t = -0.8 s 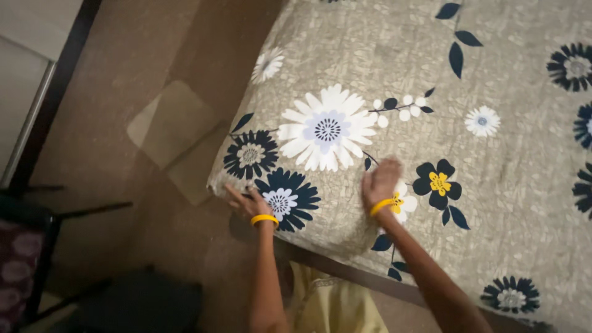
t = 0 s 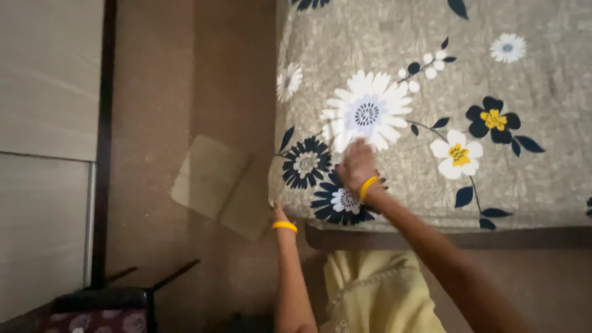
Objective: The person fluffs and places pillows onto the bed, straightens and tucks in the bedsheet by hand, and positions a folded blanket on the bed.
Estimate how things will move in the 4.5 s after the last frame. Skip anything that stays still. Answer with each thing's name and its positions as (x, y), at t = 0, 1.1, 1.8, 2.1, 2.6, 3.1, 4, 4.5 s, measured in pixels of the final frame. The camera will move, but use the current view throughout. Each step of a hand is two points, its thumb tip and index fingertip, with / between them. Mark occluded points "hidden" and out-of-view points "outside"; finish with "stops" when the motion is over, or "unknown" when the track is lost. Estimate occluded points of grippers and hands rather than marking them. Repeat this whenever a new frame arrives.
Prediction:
left hand: (281, 199)/(279, 201) (333, 161)/(311, 143) (310, 148)/(284, 143) (308, 148)/(280, 140) (288, 157)/(270, 134) (304, 88)/(296, 59) (272, 20)/(259, 20) outside
right hand: (344, 165)/(355, 143) (389, 156)/(398, 138) (387, 158)/(397, 140) (384, 156)/(394, 138) (374, 147)/(389, 129) (373, 138)/(391, 119) (312, 13)/(329, 4) outside

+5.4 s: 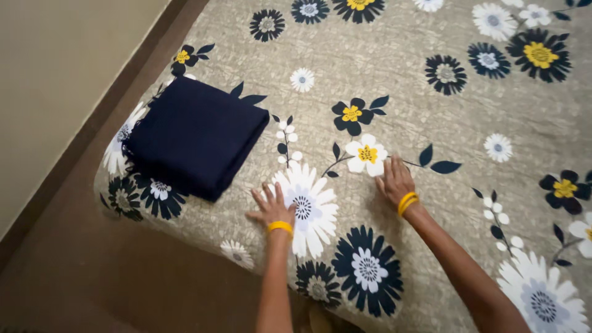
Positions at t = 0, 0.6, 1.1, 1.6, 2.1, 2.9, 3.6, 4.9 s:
folded navy blue blanket: (197, 136) (197, 136) (197, 136) (197, 136) (197, 136) (207, 110) (229, 117) (183, 180)
left hand: (298, 206)/(280, 184) (286, 201)/(267, 183) (294, 198)/(279, 180) (241, 222)/(227, 203) (173, 153)/(141, 150) (196, 132)/(195, 132) (221, 149)/(223, 145) (183, 217)/(197, 185)
right hand: (378, 181)/(387, 162) (323, 196)/(317, 185) (297, 192)/(304, 173) (290, 191)/(295, 171) (284, 194)/(296, 177) (253, 147)/(253, 153) (269, 166)/(280, 169) (211, 229)/(232, 207)

